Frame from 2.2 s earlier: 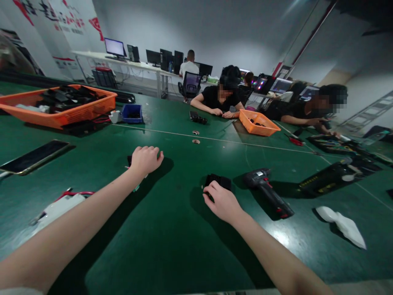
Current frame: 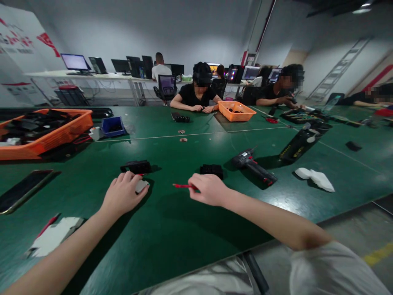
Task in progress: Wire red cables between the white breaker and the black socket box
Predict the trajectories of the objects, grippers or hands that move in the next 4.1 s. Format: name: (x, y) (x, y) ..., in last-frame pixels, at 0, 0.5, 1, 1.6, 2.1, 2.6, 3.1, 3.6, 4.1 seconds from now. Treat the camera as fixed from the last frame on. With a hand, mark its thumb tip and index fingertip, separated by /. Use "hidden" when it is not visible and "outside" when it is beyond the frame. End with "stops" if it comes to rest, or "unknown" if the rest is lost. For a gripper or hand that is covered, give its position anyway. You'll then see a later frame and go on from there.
white breaker with orange switch: (56, 235) (56, 235) (56, 235) (61, 234) (64, 233) (171, 210) (190, 182) stops
short red cable with ring lug: (183, 186) (204, 191) (204, 191) (206, 189) (206, 189) (206, 191) stops
short red cable with ring lug: (47, 226) (47, 226) (47, 226) (47, 226) (47, 226) (47, 226) (47, 226) (47, 226) (97, 224)
white breaker with two red cables attached: (141, 185) (143, 179) (127, 181) (105, 183) stops
black flanged plastic housing: (136, 167) (150, 168) (132, 167) (106, 168) stops
left hand: (147, 186)/(143, 180) (152, 176)/(148, 162) (135, 170)/(133, 158) (114, 181)/(104, 167) (65, 248)/(69, 220) (168, 229)/(178, 209) (184, 204)/(189, 185) (81, 250)/(91, 224) (90, 260)/(97, 231)
right hand: (191, 190)/(192, 189) (214, 194)/(214, 194) (214, 194)/(213, 194) (215, 191)/(214, 190) (213, 190)/(212, 191) (213, 190)/(212, 191) (215, 191)/(215, 192) (214, 194)/(214, 196) (214, 190)/(213, 191)

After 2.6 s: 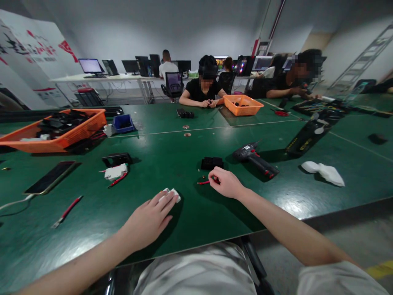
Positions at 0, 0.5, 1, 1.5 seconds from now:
white breaker with orange switch: (171, 196) (190, 173) stops
short red cable with ring lug: (68, 211) (68, 211) (68, 211) (110, 203)
left hand: (169, 212)/(178, 196) (185, 192)/(190, 176) (99, 226)/(106, 206) (106, 235)/(110, 211)

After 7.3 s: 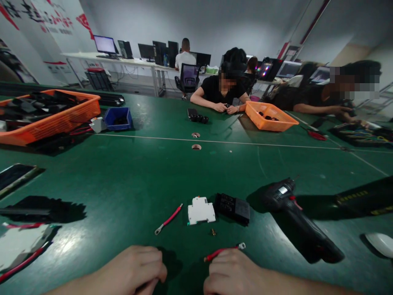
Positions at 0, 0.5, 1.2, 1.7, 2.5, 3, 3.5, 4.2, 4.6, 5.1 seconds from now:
short red cable with ring lug: (222, 251) (211, 235) (209, 236) (219, 221) (234, 200) (234, 211) (234, 207) (231, 199) (230, 199) (219, 191)
short red cable with ring lug: (170, 220) (170, 219) (168, 199) (166, 201) (168, 199) (167, 202) (170, 204) (175, 207) (175, 209) (178, 207)
black socket box: (233, 209) (233, 209) (233, 209) (233, 209) (233, 209) (239, 174) (241, 180) stops
left hand: (150, 277)/(164, 287) (147, 251)/(165, 246) (149, 248)/(168, 235) (151, 246)/(169, 232) (152, 245)/(171, 232) (152, 245)/(168, 235) unknown
right hand: outside (218, 259)/(206, 245) (213, 261)/(201, 245) (221, 245)/(221, 222) (226, 217)/(225, 194) (244, 191)/(244, 171) (226, 211)/(228, 185) (231, 202)/(227, 196) (227, 206)/(223, 200) (198, 216)/(200, 202)

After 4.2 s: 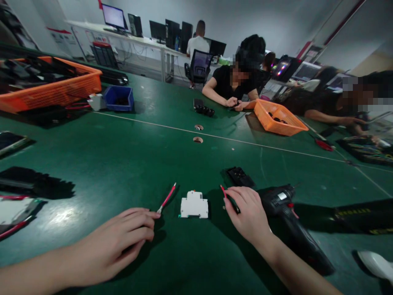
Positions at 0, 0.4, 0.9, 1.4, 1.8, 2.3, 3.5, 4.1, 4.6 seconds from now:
short red cable with ring lug: (227, 197) (226, 198) (217, 191) stops
short red cable with ring lug: (168, 198) (166, 201) (169, 201) (165, 190) (162, 194) (163, 199) (166, 204) stops
left hand: (137, 241)/(153, 245) (140, 244)/(156, 245) (164, 208)/(165, 204) (156, 194)/(159, 192) (153, 195)/(156, 194) (151, 199)/(154, 198) (152, 206)/(158, 205) (154, 208)/(165, 204) (154, 208)/(164, 205)
right hand: (226, 200)/(224, 194) (222, 204)/(219, 198) (190, 210)/(194, 196) (193, 213)/(199, 195) (195, 212)/(198, 189) (194, 213)/(192, 207) stops

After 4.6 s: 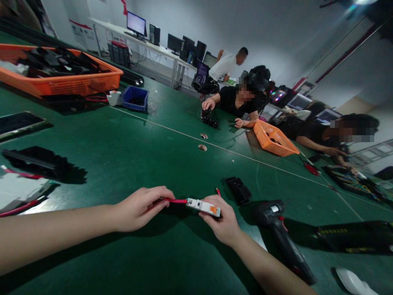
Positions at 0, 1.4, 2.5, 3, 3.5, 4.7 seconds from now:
white breaker with orange switch: (204, 207) (198, 218) (198, 206) (193, 211) (191, 210) (189, 212)
short red cable with ring lug: (176, 201) (175, 209) (177, 206) (167, 210) stops
left hand: (164, 202)/(174, 201) (167, 206)/(174, 209) (171, 206)/(176, 207) (173, 215)/(177, 203) (176, 213)/(178, 208) (175, 216)/(178, 210)
right hand: (201, 213)/(200, 205) (196, 221)/(194, 215) (195, 213)/(199, 209) (228, 205)/(228, 188) (269, 231)/(278, 230) outside

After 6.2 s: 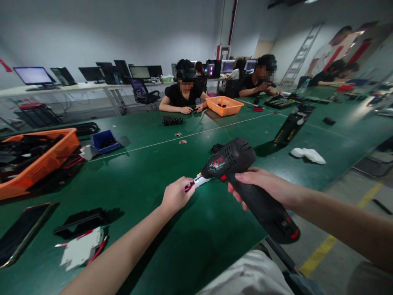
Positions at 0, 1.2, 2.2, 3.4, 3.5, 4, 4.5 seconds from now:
short red cable with ring lug: (217, 163) (217, 163) (216, 165) (217, 174) stops
black and red cordless drill: (247, 179) (252, 155) (257, 157) stops
right hand: (232, 174)/(231, 190) (247, 156)/(251, 153) (222, 165)/(219, 164) (219, 174)/(215, 175) (219, 174)/(215, 175) (218, 176)/(214, 175) (221, 176)/(220, 174)

